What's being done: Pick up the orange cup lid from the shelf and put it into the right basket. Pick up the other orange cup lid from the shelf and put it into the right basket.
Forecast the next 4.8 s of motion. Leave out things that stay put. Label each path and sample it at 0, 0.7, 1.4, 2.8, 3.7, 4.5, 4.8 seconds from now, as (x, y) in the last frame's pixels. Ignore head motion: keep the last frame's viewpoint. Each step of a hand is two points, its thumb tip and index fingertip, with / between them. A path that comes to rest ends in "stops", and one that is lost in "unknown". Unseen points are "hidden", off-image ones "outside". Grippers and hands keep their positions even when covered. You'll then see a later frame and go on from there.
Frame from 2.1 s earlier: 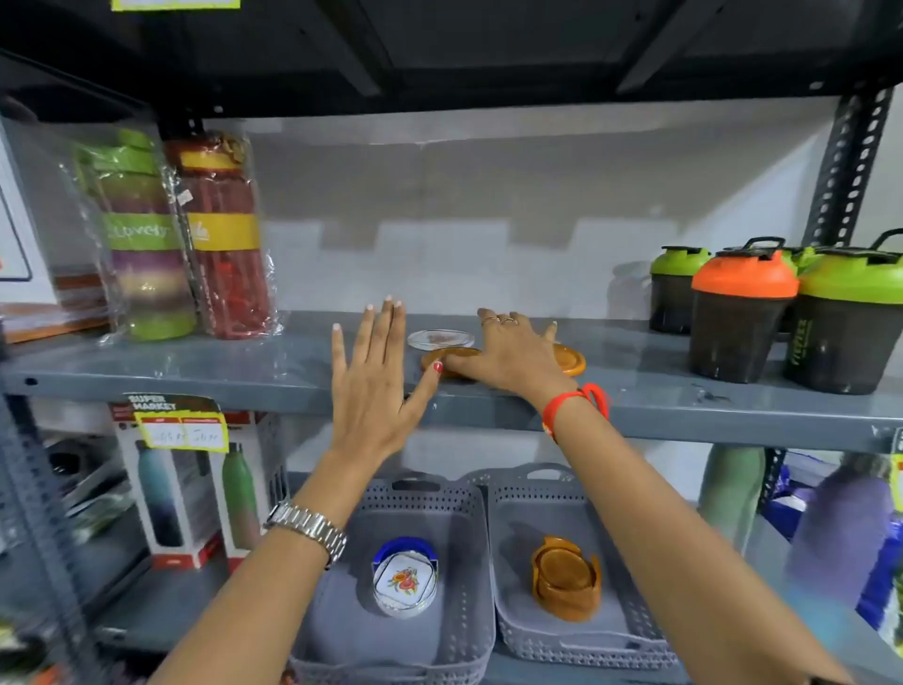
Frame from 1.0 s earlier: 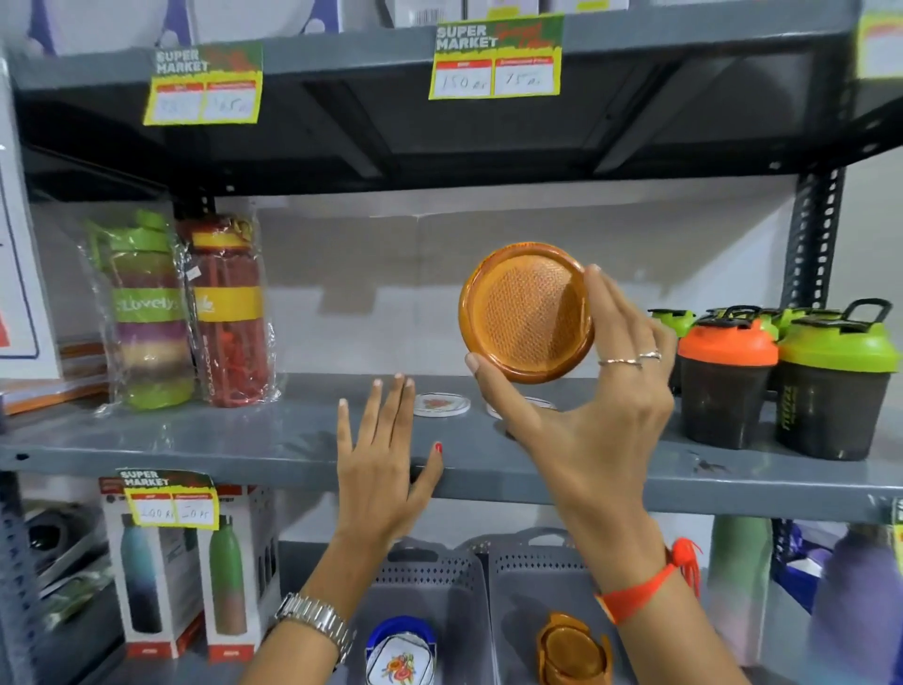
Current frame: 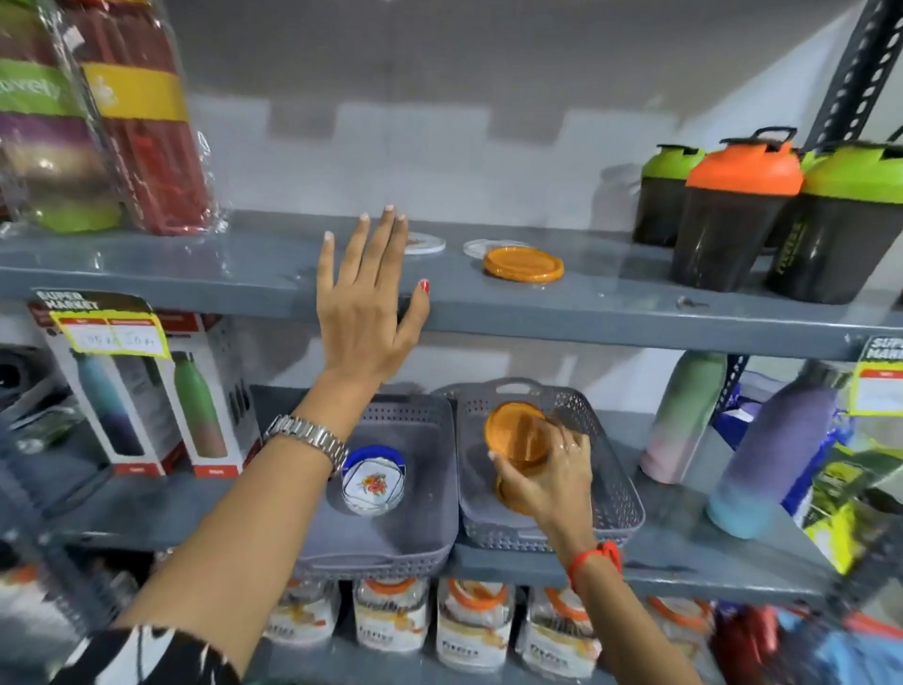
orange cup lid: (518, 432) (520, 467) (536, 462) (536, 462) hidden hidden hidden
orange cup lid: (523, 264) (523, 264) (523, 264) (514, 180) (525, 462) stops
right hand: (495, 450)/(532, 428) (504, 478)/(535, 473) (564, 282)/(571, 279) (457, 228)/(573, 132) (509, 465)/(542, 456) (538, 369)/(536, 357) (497, 239)/(525, 205)

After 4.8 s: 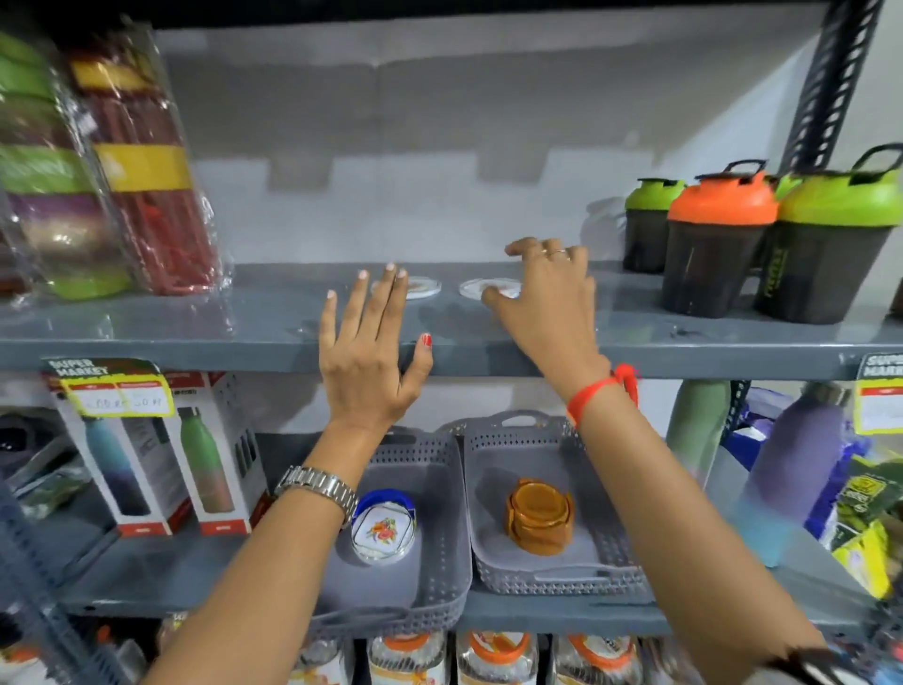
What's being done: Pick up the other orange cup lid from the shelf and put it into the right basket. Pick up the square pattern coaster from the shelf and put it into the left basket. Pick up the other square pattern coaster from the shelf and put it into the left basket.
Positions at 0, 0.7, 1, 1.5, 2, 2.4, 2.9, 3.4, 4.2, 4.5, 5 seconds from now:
white floral square-pattern coaster: (487, 290) (472, 289) (473, 280) (492, 200) (480, 244) (382, 476) (368, 530) (371, 523) (354, 512) stops
white floral square-pattern coaster: (418, 287) (418, 287) (418, 287) (418, 287) (418, 287) (418, 287) (418, 287) (418, 287) (418, 287) (418, 287) (394, 290)
left hand: (420, 319)/(395, 267) (420, 323)/(395, 271) (420, 324)/(395, 272) (422, 324)/(397, 273) (408, 320)/(376, 265) (342, 327)/(313, 276) (342, 328)/(316, 283) stops
right hand: (490, 282)/(515, 248) (459, 296)/(504, 271) (453, 290)/(501, 259) (452, 259)/(562, 151) (436, 308)/(545, 199) (364, 527)/(403, 446) (351, 554)/(387, 514) (365, 573)/(383, 478) (382, 461)/(392, 444) (411, 283)/(412, 281) (364, 293)/(409, 277)

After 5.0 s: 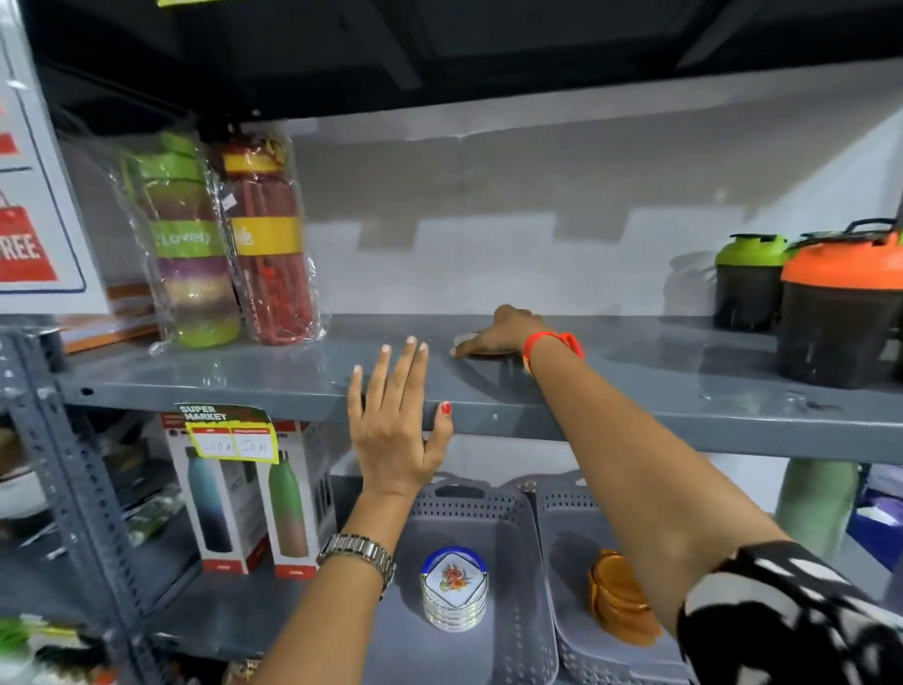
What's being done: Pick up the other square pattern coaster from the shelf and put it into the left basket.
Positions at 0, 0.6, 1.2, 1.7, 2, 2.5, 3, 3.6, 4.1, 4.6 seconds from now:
white floral square-pattern coaster: (476, 343) (487, 291) (519, 324) (486, 588) (453, 602) (440, 582) (443, 574) (452, 578) stops
right hand: (452, 348)/(493, 332) (458, 324)/(526, 239) (479, 377)/(572, 277) (462, 621)/(509, 538) (431, 623)/(470, 597) (414, 614)/(460, 542) (441, 618)/(454, 556) (475, 534)/(514, 487) (583, 583)/(619, 563) (568, 551)/(629, 527)

